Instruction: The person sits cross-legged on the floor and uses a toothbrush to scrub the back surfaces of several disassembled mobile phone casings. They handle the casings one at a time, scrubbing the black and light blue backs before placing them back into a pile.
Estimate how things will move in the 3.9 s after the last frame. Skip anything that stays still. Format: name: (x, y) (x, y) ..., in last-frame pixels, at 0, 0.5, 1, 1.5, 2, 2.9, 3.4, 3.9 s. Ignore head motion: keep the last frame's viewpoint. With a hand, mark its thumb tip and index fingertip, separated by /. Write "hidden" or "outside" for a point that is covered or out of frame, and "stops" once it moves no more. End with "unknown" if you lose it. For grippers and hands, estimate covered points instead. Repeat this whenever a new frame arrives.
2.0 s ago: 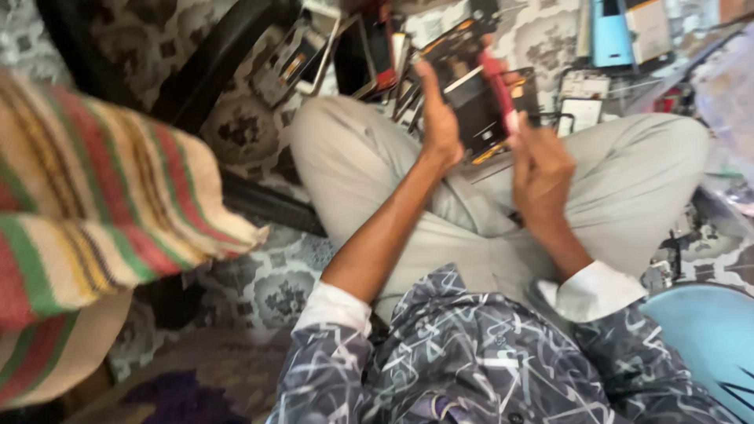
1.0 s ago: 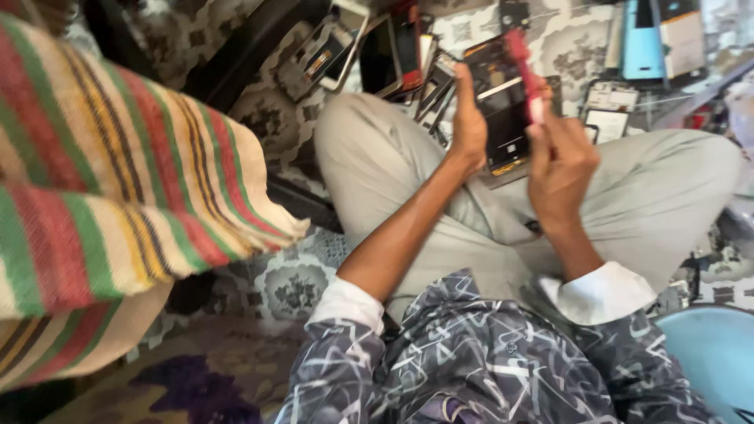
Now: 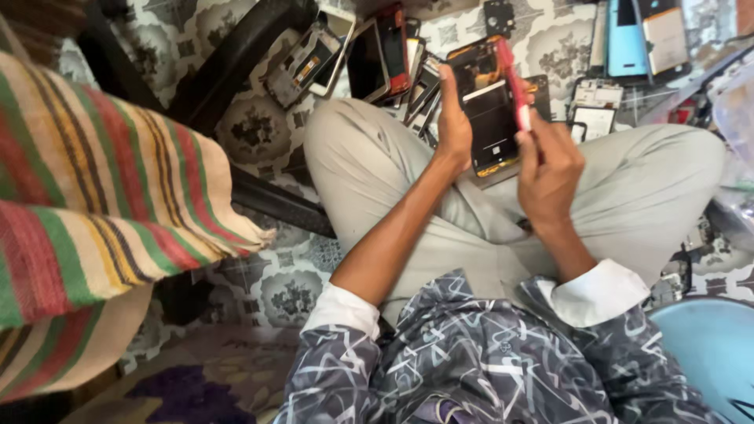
red toothbrush: (516, 92) (520, 113) (518, 145) (520, 146) (511, 134) outside hidden hidden
black phone frame with orange ends: (485, 106) (482, 105) (464, 94) (454, 88) (451, 91) (419, 51) stops
left hand: (437, 73)/(510, 67) (429, 73)/(505, 74) (403, 72)/(493, 69) (392, 67)/(473, 53) (388, 69)/(479, 61) (418, 25)/(427, 17) (409, 8)/(436, 25) (411, 4)/(438, 23)
right hand: (524, 135)/(528, 113) (530, 154)/(535, 135) (537, 185)/(535, 187) (538, 180)/(538, 194) (529, 171)/(528, 164) (723, 84)/(734, 86) unknown

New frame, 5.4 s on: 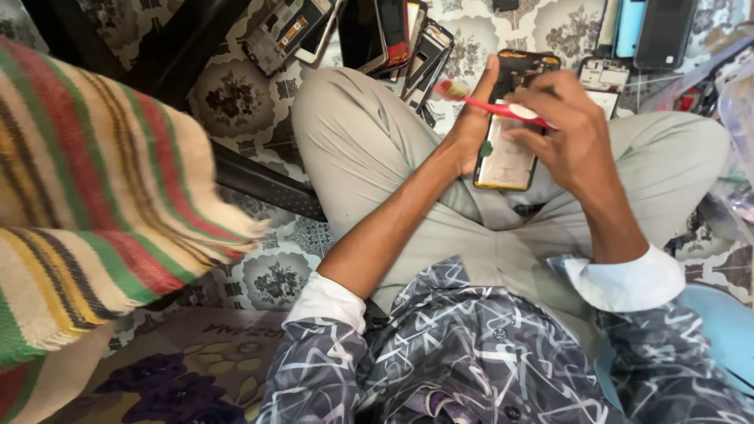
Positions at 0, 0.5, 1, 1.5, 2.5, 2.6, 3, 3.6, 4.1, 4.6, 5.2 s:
red toothbrush: (497, 108) (573, 115) (585, 110) (590, 110) (718, 11) (698, 12) (680, 13) (563, 70) (533, 99) (518, 107) (513, 105)
black phone frame with orange ends: (514, 118) (522, 105) (546, 94) (451, 35) (323, 33) (324, 32) (325, 31) (317, 31) stops
white phone battery: (508, 153) (523, 137) (541, 126) (452, 59) (328, 55) (329, 54) (330, 55) (322, 52) stops
black phone back cover: (666, 32) (666, 32) (666, 32) (666, 32) (666, 32) (666, 32) (656, 26) (518, 75) (475, 107) (496, 107) (496, 117)
left hand: (488, 61)/(537, 96) (490, 67)/(547, 80) (530, 123)/(534, 88) (439, 45)/(428, 22) (315, 54)/(306, 39) (313, 53)/(306, 38) (314, 55)/(303, 38) (454, 40)/(471, 45) (429, 57)/(500, 49) (442, 52)/(513, 52) (449, 63)/(509, 48)
right hand: (512, 132)/(521, 97) (532, 151)/(535, 152) (539, 141)/(542, 144) (547, 140)/(544, 139) (671, 29)/(682, 27) (662, 28)/(675, 23) (667, 41)/(691, 34) (537, 111)/(536, 113) (533, 136)/(530, 128) (533, 150)/(534, 127) (526, 152)/(523, 139)

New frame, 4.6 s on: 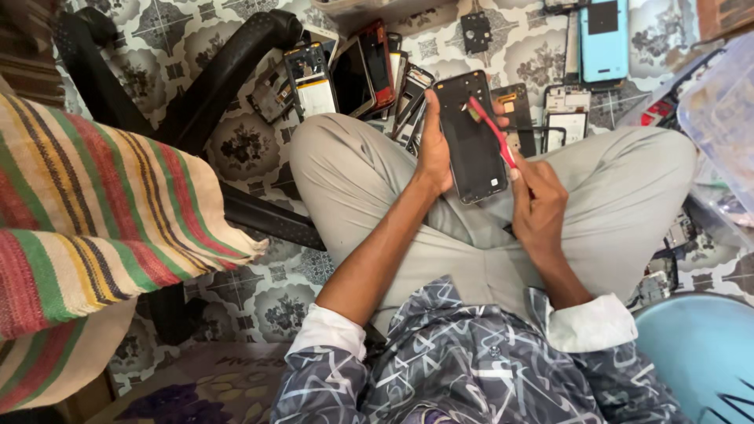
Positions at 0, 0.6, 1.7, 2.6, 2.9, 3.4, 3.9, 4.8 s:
red toothbrush: (496, 135) (491, 133) (509, 116) (499, 128) (491, 137) (495, 147) (502, 143) (509, 190)
black phone back cover: (471, 137) (473, 146) (484, 156) (479, 153) (476, 153) (478, 154) (476, 154) (470, 138)
left hand: (422, 93)/(486, 88) (429, 102)/(483, 85) (454, 97)/(508, 104) (446, 97)/(501, 98) (444, 98)/(497, 99) (447, 99)/(498, 93) (444, 97)/(493, 89) (417, 90)/(468, 59)
right hand: (515, 173)/(513, 152) (508, 175)/(504, 163) (547, 137)/(548, 126) (528, 160)/(524, 146) (528, 165)/(525, 159) (537, 167)/(533, 168) (533, 171)/(531, 171) (524, 228)/(528, 215)

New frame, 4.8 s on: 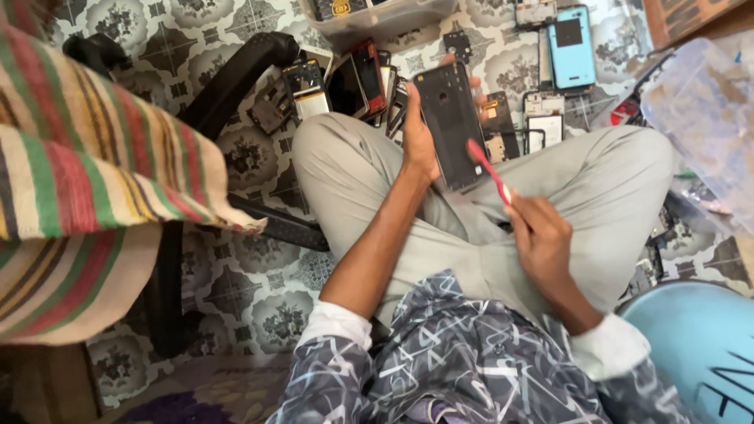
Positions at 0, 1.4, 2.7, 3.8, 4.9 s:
red toothbrush: (492, 174) (494, 209) (484, 180) (488, 203) (499, 178)
black phone back cover: (454, 126) (469, 137) (479, 162) (490, 188) (495, 186)
left hand: (403, 85)/(448, 57) (412, 109)/(452, 70) (432, 130)/(472, 96) (441, 148)/(486, 116) (450, 139)/(512, 138)
right hand: (508, 210)/(511, 197) (517, 235)/(517, 223) (506, 209)/(506, 202) (519, 232)/(513, 231) (527, 205)/(527, 198)

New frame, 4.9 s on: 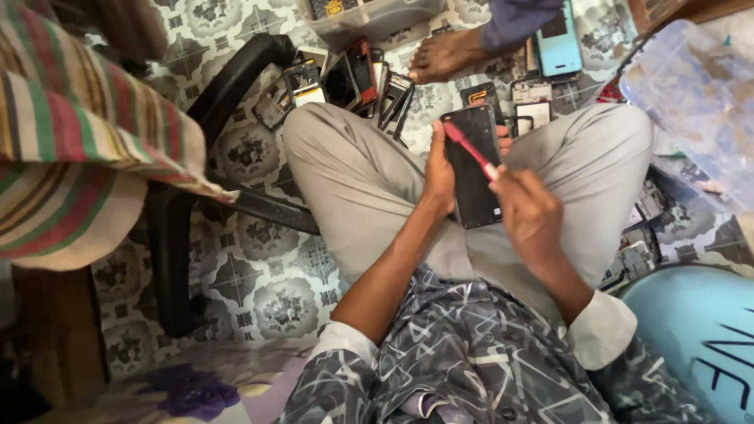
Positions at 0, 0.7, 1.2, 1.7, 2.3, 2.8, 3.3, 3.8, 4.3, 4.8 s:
red toothbrush: (475, 153) (497, 171) (490, 181) (493, 168) (475, 131) (450, 119) (442, 125) (440, 129) (451, 169) (451, 183)
black phone back cover: (476, 166) (460, 154) (429, 130) (433, 123) (453, 141) (447, 139) (455, 139) (454, 138) (444, 132) (427, 120)
left hand: (431, 122)/(490, 120) (406, 114)/(463, 102) (374, 104)/(409, 71) (375, 101)/(409, 66) (400, 107)/(442, 85) (405, 108)/(439, 83) (407, 104)/(446, 81) (406, 104)/(444, 80) (394, 104)/(431, 76) (378, 98)/(411, 67)
right hand: (502, 178)/(502, 171) (521, 205)/(517, 196) (511, 214)/(509, 207) (510, 194)/(513, 185) (494, 161)/(496, 154) (466, 148)/(468, 143) (464, 150)/(466, 145) (464, 155)/(464, 151) (466, 192)/(466, 179) (469, 208)/(470, 196)

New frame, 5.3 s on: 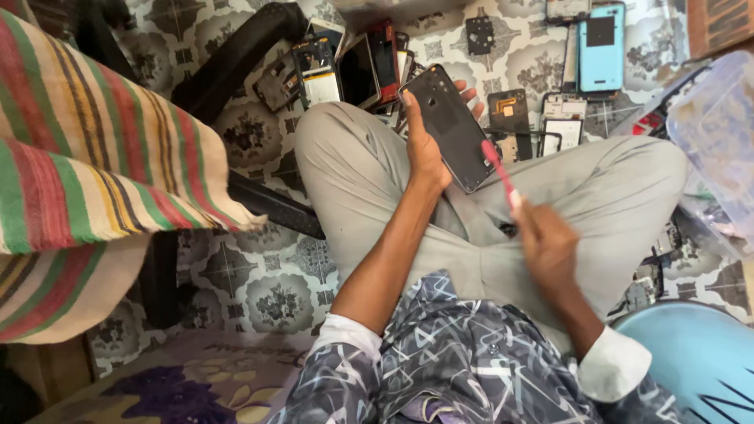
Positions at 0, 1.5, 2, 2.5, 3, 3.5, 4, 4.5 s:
red toothbrush: (503, 178) (497, 134) (492, 127) (459, 131) (455, 129) (472, 119) (459, 124) (457, 140)
black phone back cover: (449, 128) (461, 127) (465, 129) (464, 129) (470, 128) stops
left hand: (401, 97)/(446, 79) (406, 95)/(464, 76) (412, 97)/(474, 84) (416, 96)/(459, 68) (423, 95)/(468, 65) (424, 94)/(470, 67) (418, 95)/(465, 65) (412, 93)/(464, 62)
right hand: (515, 218)/(518, 205) (510, 173)/(510, 178) (501, 170)/(501, 171) (481, 167)/(482, 164) (480, 162)/(482, 156) (493, 152)/(496, 143) (476, 164)/(476, 146) (479, 180)/(477, 162)

